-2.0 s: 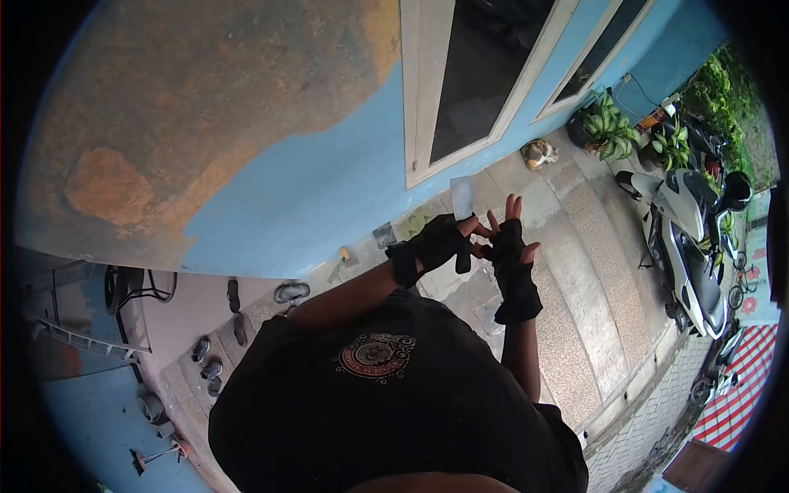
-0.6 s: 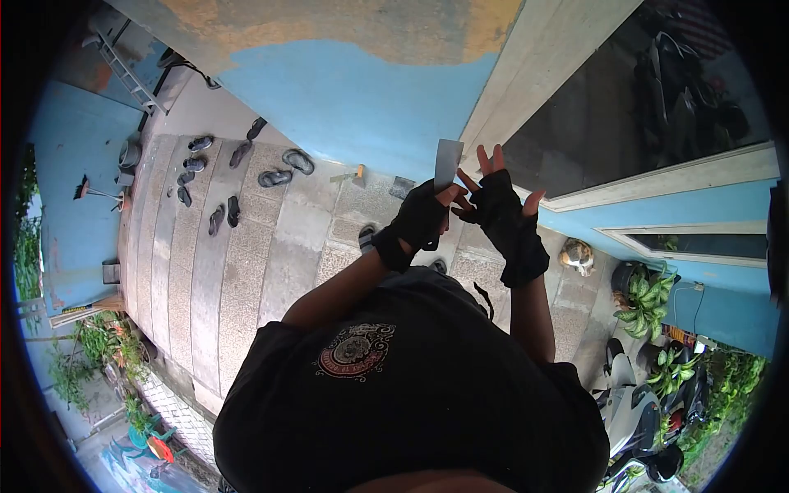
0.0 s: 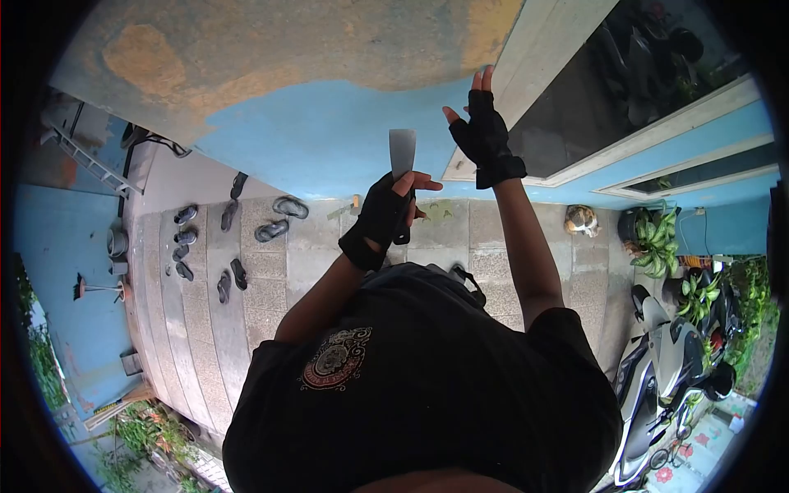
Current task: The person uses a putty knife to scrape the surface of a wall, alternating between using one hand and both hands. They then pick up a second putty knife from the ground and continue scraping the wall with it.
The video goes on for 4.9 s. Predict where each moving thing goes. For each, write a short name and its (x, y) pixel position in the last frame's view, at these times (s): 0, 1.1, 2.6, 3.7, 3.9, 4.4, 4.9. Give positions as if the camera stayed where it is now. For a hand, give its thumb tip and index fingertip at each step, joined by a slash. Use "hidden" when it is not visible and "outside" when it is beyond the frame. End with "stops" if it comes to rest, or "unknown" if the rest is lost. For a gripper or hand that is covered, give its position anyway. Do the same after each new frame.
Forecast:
metal putty knife with black handle: (402, 181) (376, 178) (427, 175) (319, 191) (329, 191) (342, 188) (416, 144)
left hand: (410, 174)/(428, 181) (382, 171)/(402, 175) (433, 166)/(451, 170) (321, 182)/(347, 184) (332, 182)/(356, 186) (341, 178)/(369, 185) (421, 136)/(433, 152)
right hand: (446, 114)/(480, 73) (453, 111)/(470, 73) (426, 110)/(448, 60) (443, 90)/(487, 63) (415, 112)/(452, 74) (400, 163)/(402, 156) (405, 173)/(413, 167)

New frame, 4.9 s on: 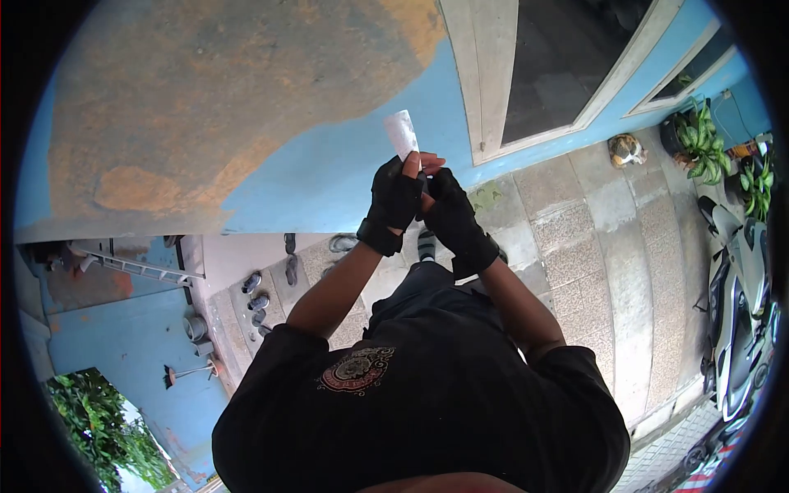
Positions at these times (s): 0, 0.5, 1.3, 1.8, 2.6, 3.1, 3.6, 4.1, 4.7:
metal putty knife with black handle: (411, 158) (420, 109) (423, 93) (424, 90) (419, 100) (425, 92) (429, 89) (425, 95) (426, 101)
left hand: (409, 150)/(432, 158) (425, 88)/(444, 105) (434, 72)/(433, 92) (437, 72)/(433, 90) (432, 79)/(427, 96) (436, 71)/(433, 90) (438, 70)/(433, 89) (439, 76)/(432, 92) (433, 89)/(444, 98)
right hand: (413, 191)/(419, 181) (404, 140)/(431, 108) (404, 122)/(418, 93) (402, 121)/(404, 111) (400, 127)/(400, 123) (404, 124)/(404, 118) (410, 121)/(410, 120) (409, 126)/(409, 123) (413, 129)/(432, 97)

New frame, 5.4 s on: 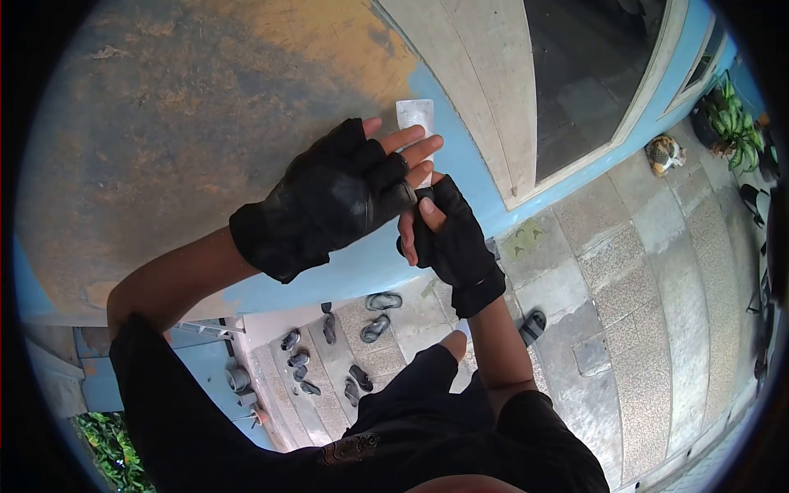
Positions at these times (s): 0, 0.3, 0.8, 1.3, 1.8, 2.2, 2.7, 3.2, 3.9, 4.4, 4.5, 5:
metal putty knife with black handle: (422, 179) (411, 179) (398, 173) (398, 169) (398, 173) (400, 177) (438, 181) (379, 196) (395, 171) (404, 171) (411, 178) (452, 292)
left hand: (390, 193)/(421, 169) (393, 167)/(412, 150) (381, 163)/(393, 145) (386, 150)/(393, 143) (386, 149)/(397, 137) (387, 155)/(396, 144) (390, 189)/(400, 155) (381, 117)/(404, 187) (408, 96)/(413, 157) (422, 109)/(428, 177) (437, 118)/(438, 187) (498, 271)/(492, 284)
right hand: (429, 194)/(409, 177) (410, 201)/(390, 172) (414, 195)/(384, 189) (406, 177)/(382, 206) (412, 183)/(385, 216) (408, 184)/(386, 216) (444, 193)/(399, 199) (372, 225)/(356, 249) (409, 204)/(380, 248) (473, 227)/(435, 199) (499, 236)/(464, 202) (628, 334)/(552, 235)

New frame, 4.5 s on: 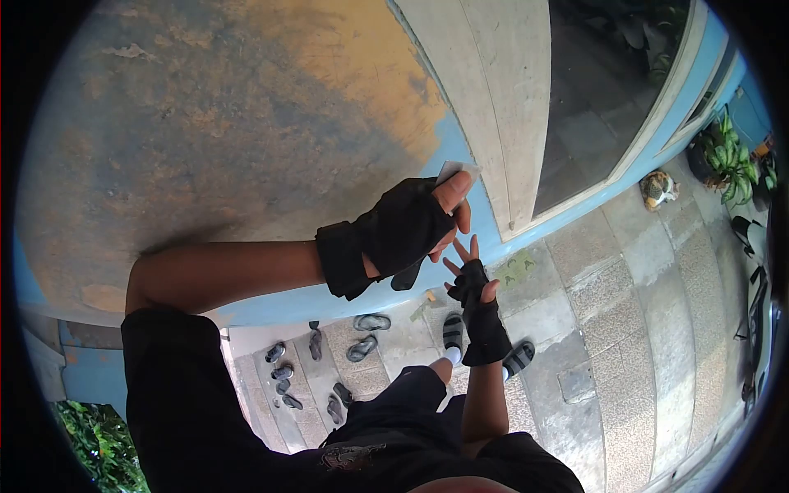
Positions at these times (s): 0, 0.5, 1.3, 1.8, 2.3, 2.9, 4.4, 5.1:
metal putty knife with black handle: (432, 224) (461, 332) (324, 351) (303, 338) (416, 316) (410, 300) (330, 277) (470, 245)
left hand: (463, 170)/(454, 232) (506, 316)/(498, 326) (299, 313)/(346, 317) (286, 305)/(336, 317) (448, 333)/(443, 313) (438, 294)/(436, 289) (346, 281)/(348, 280) (433, 244)/(441, 238)
right hand: (501, 276)/(468, 239) (616, 372)/(552, 280) (431, 482)/(388, 287) (338, 354)/(357, 310) (546, 331)/(445, 264) (511, 296)/(447, 233) (346, 329)/(354, 244) (466, 266)/(458, 257)

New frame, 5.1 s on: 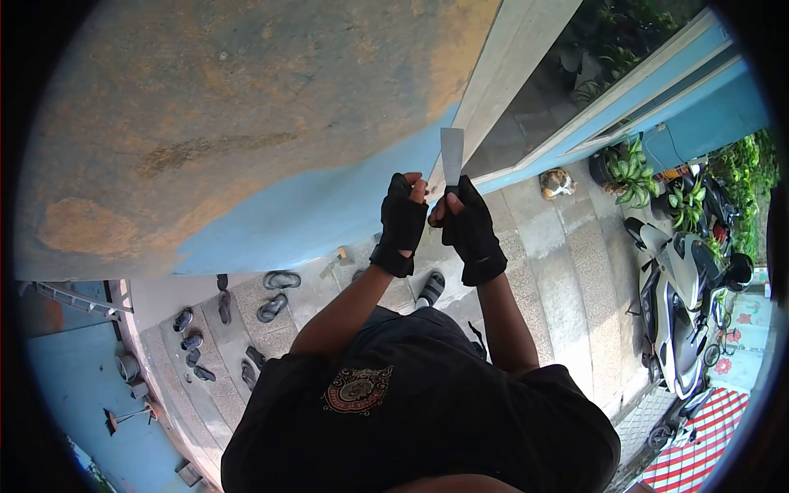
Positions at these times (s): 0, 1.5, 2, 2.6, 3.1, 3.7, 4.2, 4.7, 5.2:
metal putty knife with black handle: (452, 181) (424, 147) (420, 145) (417, 151) (425, 142) (426, 144) (426, 144) (431, 137) (427, 144)
left hand: (421, 180)/(421, 178) (413, 175)/(426, 161) (416, 177)/(426, 163) (415, 183)/(422, 166) (415, 179)/(422, 153) (423, 186)/(425, 160) stops
right hand: (452, 193)/(440, 189) (412, 161)/(443, 117) (411, 158)/(443, 115) (408, 164)/(438, 123) (416, 152)/(449, 112) (418, 156)/(450, 113) (414, 158)/(448, 113) (419, 149)/(452, 109) (420, 156)/(451, 113)

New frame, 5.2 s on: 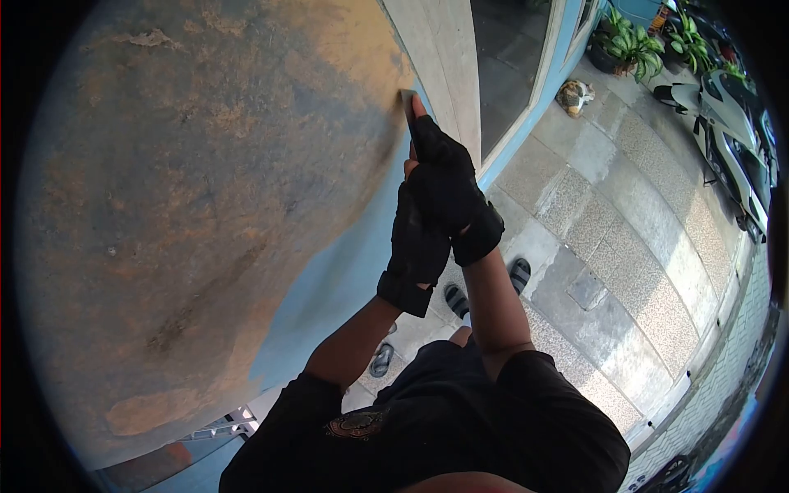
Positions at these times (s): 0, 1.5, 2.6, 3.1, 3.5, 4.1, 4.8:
left hand: (442, 196)/(433, 165) (458, 198)/(439, 169) (480, 182)/(449, 156) (473, 182)/(446, 158) (468, 181)/(437, 156) (454, 192)/(439, 164) (461, 183)/(438, 154)
right hand: (417, 169)/(418, 100) (424, 177)/(412, 115) (434, 168)/(416, 103) (435, 173)/(413, 108) (430, 164)/(413, 102) (425, 170)/(416, 98) (425, 161)/(418, 90)

